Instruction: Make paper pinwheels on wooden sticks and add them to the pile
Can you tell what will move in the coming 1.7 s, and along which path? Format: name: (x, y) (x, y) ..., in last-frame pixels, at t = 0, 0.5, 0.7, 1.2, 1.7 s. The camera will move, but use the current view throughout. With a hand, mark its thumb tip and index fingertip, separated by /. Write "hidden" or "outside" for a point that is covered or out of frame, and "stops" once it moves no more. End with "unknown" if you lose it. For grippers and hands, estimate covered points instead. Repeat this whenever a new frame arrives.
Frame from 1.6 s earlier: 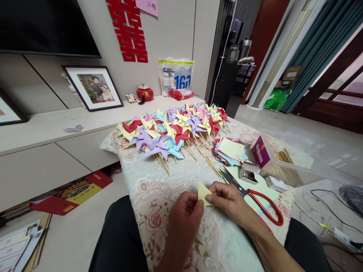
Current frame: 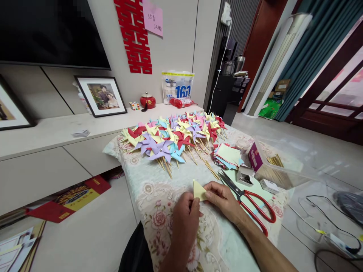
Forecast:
pale yellow paper square: (199, 190) (197, 170) (198, 171) stops
left hand: (198, 198)/(197, 206) (196, 174)/(195, 179) (197, 176)/(196, 180) (197, 177)/(196, 183) (196, 178)/(195, 183)
right hand: (203, 193)/(204, 198) (196, 171)/(200, 177) (197, 173)/(202, 180) (197, 177)/(202, 181) (199, 181)/(199, 176)

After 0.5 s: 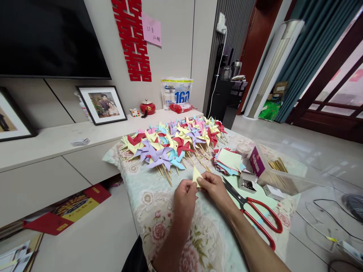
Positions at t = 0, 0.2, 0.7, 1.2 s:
right hand: (196, 178)/(201, 184) (197, 180)/(203, 187) (197, 184)/(202, 188) (200, 188)/(200, 183)

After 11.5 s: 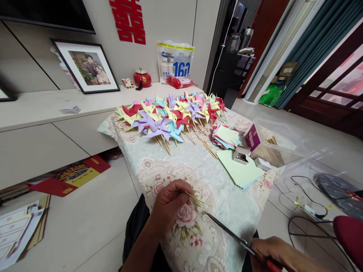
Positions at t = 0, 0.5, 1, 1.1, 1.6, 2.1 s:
pale yellow paper square: (195, 199) (197, 201) (199, 196) (201, 197) (203, 199) (202, 201)
red-handled scissors: hidden hidden (259, 213) (251, 205) (227, 197) (223, 199)
left hand: (190, 193)/(191, 194) (190, 196)/(192, 196) (194, 195)/(190, 192) (196, 196)/(190, 196) (201, 202)/(194, 210) (204, 205)/(195, 213)

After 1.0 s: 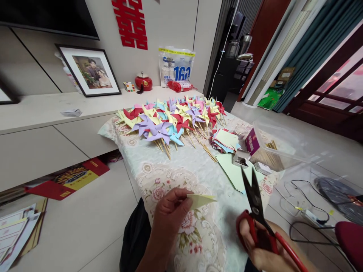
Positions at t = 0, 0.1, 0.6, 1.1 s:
red-handled scissors: (260, 219) (251, 211) (227, 202) (223, 205)
left hand: (193, 200)/(190, 197) (196, 202)/(190, 201) (201, 208)/(194, 216) (204, 211)/(195, 218)
right hand: (255, 258)/(247, 243) (235, 238)/(232, 224) (206, 219)/(211, 219) (203, 220)/(211, 220)

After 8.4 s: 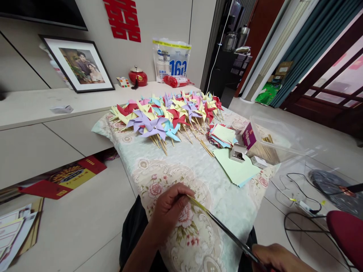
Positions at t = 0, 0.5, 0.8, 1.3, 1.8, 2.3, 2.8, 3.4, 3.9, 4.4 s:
pale yellow paper square: (197, 204) (198, 205) (196, 204) (196, 199) (192, 188) (191, 181) (193, 172) (195, 175) (198, 184) (197, 182)
red-handled scissors: hidden hidden hidden (244, 178) (234, 169) stops
left hand: (188, 196)/(193, 197) (189, 198)/(195, 198) (188, 197)/(194, 199) (188, 196)/(190, 198) (188, 188)/(186, 180) (188, 178)/(186, 174) (189, 172)/(189, 169) (191, 176)/(191, 172) (191, 177)/(193, 184) (194, 181)/(193, 177)

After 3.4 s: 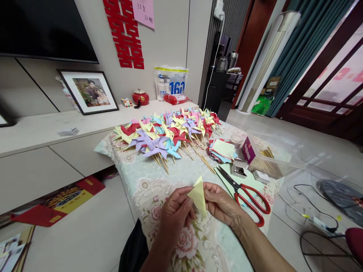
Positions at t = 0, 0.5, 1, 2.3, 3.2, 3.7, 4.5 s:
pale yellow paper square: (198, 196) (201, 205) (200, 204) (199, 200) (196, 194) (202, 196) (196, 187)
left hand: (194, 197)/(193, 191) (193, 198)/(196, 206) (197, 202)/(196, 198) (193, 200)/(190, 189) (194, 191)/(192, 191) (202, 198)/(198, 192) (192, 183)/(186, 181)
right hand: (203, 192)/(197, 191) (205, 189)/(203, 186) (204, 194)/(202, 185) unknown

